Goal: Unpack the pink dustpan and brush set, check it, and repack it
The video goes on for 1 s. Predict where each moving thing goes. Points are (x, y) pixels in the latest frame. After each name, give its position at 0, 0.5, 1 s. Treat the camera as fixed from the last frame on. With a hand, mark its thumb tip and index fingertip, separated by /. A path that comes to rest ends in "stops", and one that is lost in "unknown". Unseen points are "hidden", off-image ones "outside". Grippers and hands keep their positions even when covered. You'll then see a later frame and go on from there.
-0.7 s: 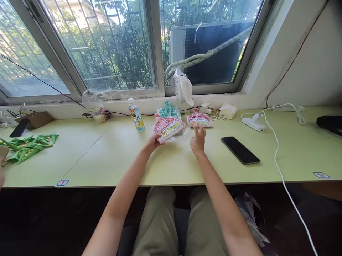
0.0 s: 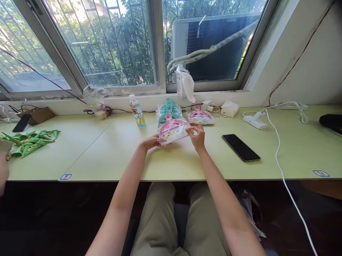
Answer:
pink dustpan and brush set in plastic bag: (173, 131) (174, 129) (186, 121)
left hand: (167, 140)/(169, 139) (167, 138)/(170, 135) (177, 126)/(167, 118)
right hand: (187, 128)/(187, 129) (186, 131)/(190, 123) (197, 128)/(198, 124)

